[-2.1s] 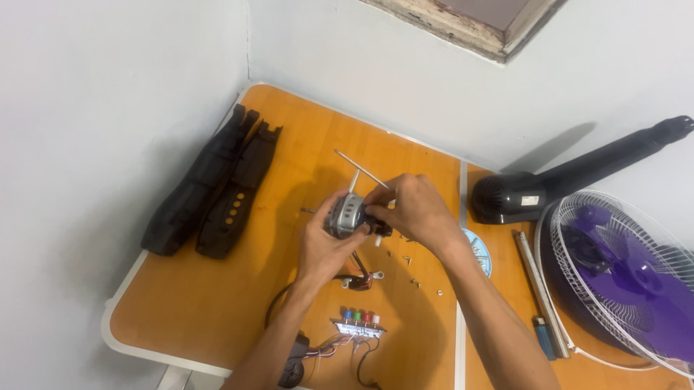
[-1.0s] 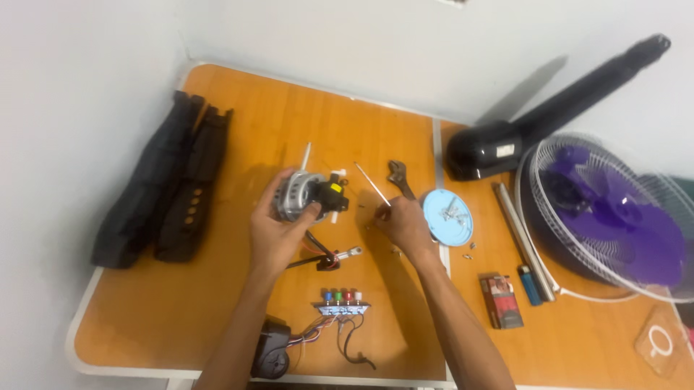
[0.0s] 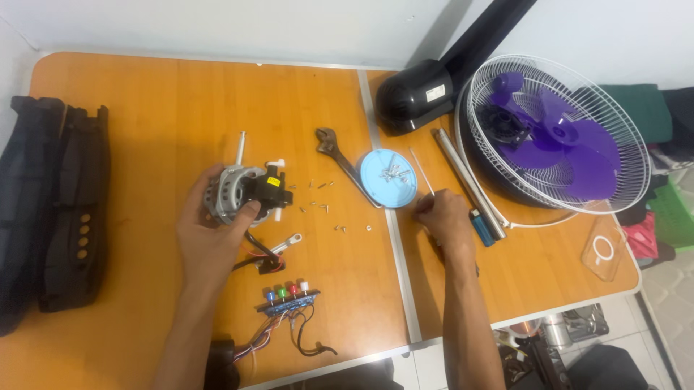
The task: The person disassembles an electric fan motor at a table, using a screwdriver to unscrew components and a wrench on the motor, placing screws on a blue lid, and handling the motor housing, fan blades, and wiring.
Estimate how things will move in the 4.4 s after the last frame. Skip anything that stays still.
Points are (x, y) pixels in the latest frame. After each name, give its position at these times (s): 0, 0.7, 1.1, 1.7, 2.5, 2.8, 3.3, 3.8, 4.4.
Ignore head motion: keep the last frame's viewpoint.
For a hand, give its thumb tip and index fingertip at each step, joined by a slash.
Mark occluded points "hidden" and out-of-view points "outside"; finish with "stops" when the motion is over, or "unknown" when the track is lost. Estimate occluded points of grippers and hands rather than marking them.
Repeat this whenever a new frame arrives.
silver fan motor with black gearbox: (247, 194) (249, 205) (225, 218) (214, 224) (195, 219) (164, 227) (168, 227) (174, 217) (170, 221)
long screwdriver with black and red handle: (437, 206) (368, 199) (288, 182) (269, 163) (291, 188) (266, 192) (280, 186) (296, 178) (300, 180)
left hand: (254, 205)/(226, 168) (262, 218)/(230, 177) (248, 234)/(211, 187) (235, 237)/(193, 193) (210, 228)/(175, 189) (186, 240)/(145, 198) (189, 236)/(141, 195) (197, 229)/(146, 186) (190, 230)/(139, 190)
right hand: (419, 214)/(419, 208) (341, 199)/(337, 189) (242, 205)/(237, 192) (238, 211)/(237, 191) (232, 184)/(234, 172) (247, 201)/(225, 189) (248, 201)/(235, 190) (262, 193)/(245, 184) (261, 192)/(248, 183)

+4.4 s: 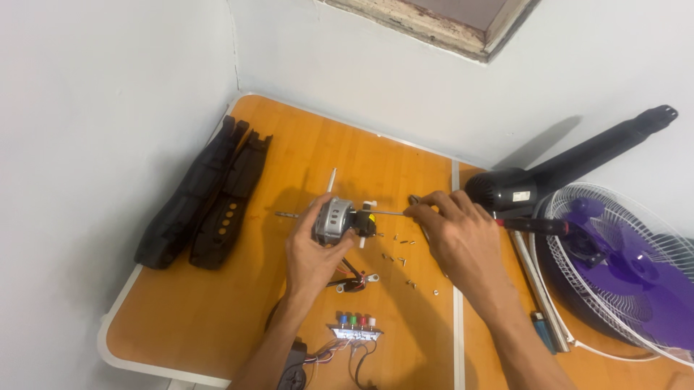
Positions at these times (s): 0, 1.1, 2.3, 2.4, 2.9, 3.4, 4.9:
silver fan motor with black gearbox: (339, 221) (344, 222) (348, 223) (348, 222) (349, 222) (353, 224) (344, 218)
long screwdriver with black and red handle: (451, 219) (450, 229) (446, 241) (446, 236) (445, 238) (448, 242) (410, 277)
left hand: (348, 232)/(330, 195) (353, 235)/(336, 197) (357, 236)/(340, 198) (358, 235)/(341, 197) (360, 236)/(344, 199) (365, 238)/(350, 201) (354, 230)/(336, 191)
right hand: (420, 219)/(413, 211) (420, 226)/(419, 215) (408, 235)/(413, 229) (406, 232)/(410, 227) (405, 231)/(405, 228) (402, 233)/(404, 230) (416, 266)/(410, 266)

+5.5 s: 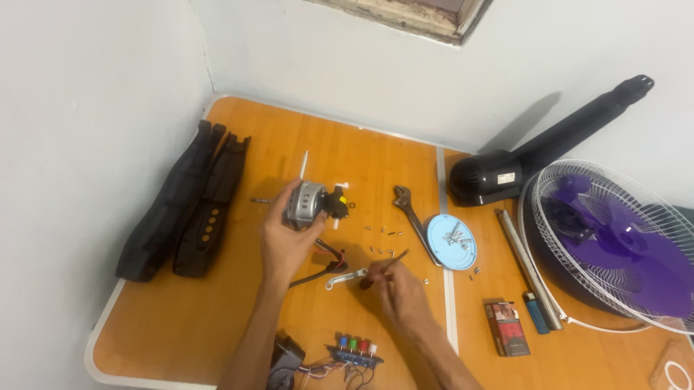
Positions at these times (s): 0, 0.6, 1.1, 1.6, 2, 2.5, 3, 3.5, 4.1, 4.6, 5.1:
silver fan motor with black gearbox: (313, 204) (300, 202) (299, 205) (300, 207) (300, 207) (304, 209) (304, 213) (304, 213) stops
long screwdriver with black and red handle: (388, 266) (394, 225) (394, 224) (397, 223) (393, 224) (399, 238) stops
left hand: (324, 216)/(302, 181) (313, 215)/(293, 178) (311, 217)/(292, 180) (311, 220)/(293, 182) (311, 220)/(292, 182) (317, 225)/(301, 185) (315, 230)/(301, 190) (315, 227)/(301, 189) (318, 227)/(303, 188) stops
right hand: (379, 279)/(378, 273) (427, 243)/(423, 229) (422, 234)/(419, 225) (425, 238)/(419, 223) (427, 239)/(430, 231) (426, 246)/(424, 248) (417, 265)/(426, 263) (423, 250)/(427, 248) (424, 245)/(425, 253) (420, 240)/(422, 256) (417, 255)/(421, 254)

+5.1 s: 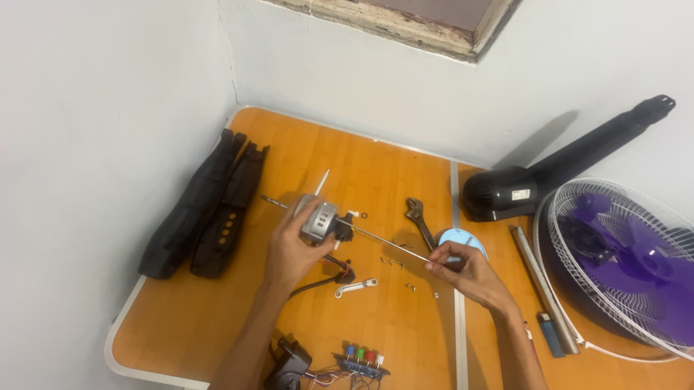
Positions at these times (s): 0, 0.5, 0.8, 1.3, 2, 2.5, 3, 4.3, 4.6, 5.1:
silver fan motor with black gearbox: (322, 220) (321, 219) (318, 216) (319, 218) (316, 211) (328, 212) (335, 208) (328, 203) stops
long screwdriver with black and red handle: (407, 251) (406, 252) (404, 253) (406, 257) (424, 266) (377, 277) (382, 287) stops
small metal screw: hidden hidden hidden hidden hidden (407, 260) (407, 260) (350, 227) (346, 228) (345, 223)
left hand: (332, 238)/(321, 198) (332, 238)/(322, 199) (328, 234)/(318, 197) (328, 237)/(320, 198) (324, 223)/(289, 184) (323, 223)/(316, 197) (333, 221)/(321, 189) (325, 217)/(308, 183) (329, 217)/(306, 185) (333, 220)/(307, 187)
right hand: (426, 267)/(430, 266) (430, 264)/(434, 270) (426, 267)/(427, 265) (425, 270)/(420, 261) (439, 286)/(431, 270) (398, 301)/(396, 284) (421, 278)/(422, 269) (351, 231)/(353, 226) (346, 229)/(357, 229) (345, 227)/(362, 232)

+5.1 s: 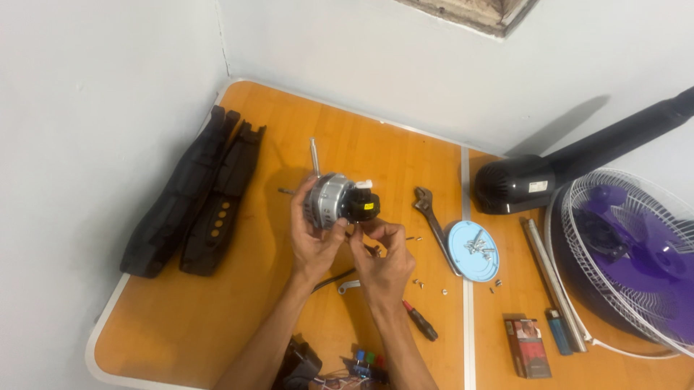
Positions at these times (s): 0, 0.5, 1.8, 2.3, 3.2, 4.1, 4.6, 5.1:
silver fan motor with black gearbox: (339, 202) (338, 200) (308, 193) stops
long screwdriver with black and red handle: (390, 288) (390, 288) (409, 259) (499, 212) (425, 203) (400, 215) (383, 202) (385, 208)
left hand: (345, 220)/(314, 181) (341, 217)/(313, 177) (322, 215)/(287, 172) (328, 221)/(289, 172) (330, 223)/(290, 173) (329, 221)/(289, 173) (327, 220)/(287, 173) (324, 219)/(285, 173)
right hand: (357, 228)/(377, 234) (356, 229)/(374, 235) (420, 278)/(412, 258) (498, 219)/(480, 218) (409, 200)/(548, 198) (420, 217)/(494, 218) (402, 206)/(459, 184) (417, 216)/(461, 193)

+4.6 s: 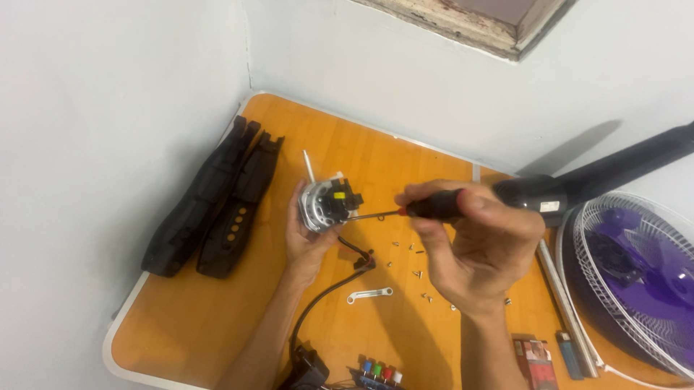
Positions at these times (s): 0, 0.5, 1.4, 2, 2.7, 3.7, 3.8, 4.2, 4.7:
long screwdriver with black and red handle: (401, 212) (403, 218) (413, 215) (409, 217) (401, 228) (418, 216) (415, 214) (408, 219) (414, 215)
left hand: (342, 229)/(306, 182) (339, 227)/(304, 182) (340, 229)/(306, 182) (341, 229)/(306, 181) (337, 224)/(309, 181) (316, 215)/(302, 181) stops
right hand: (421, 216)/(477, 197) (435, 226)/(478, 205) (433, 216)/(505, 198) (428, 225)/(487, 197) (420, 245)/(473, 223) (455, 223)/(508, 201) (449, 223)/(506, 205) (438, 226)/(486, 215) (440, 222)/(499, 207)

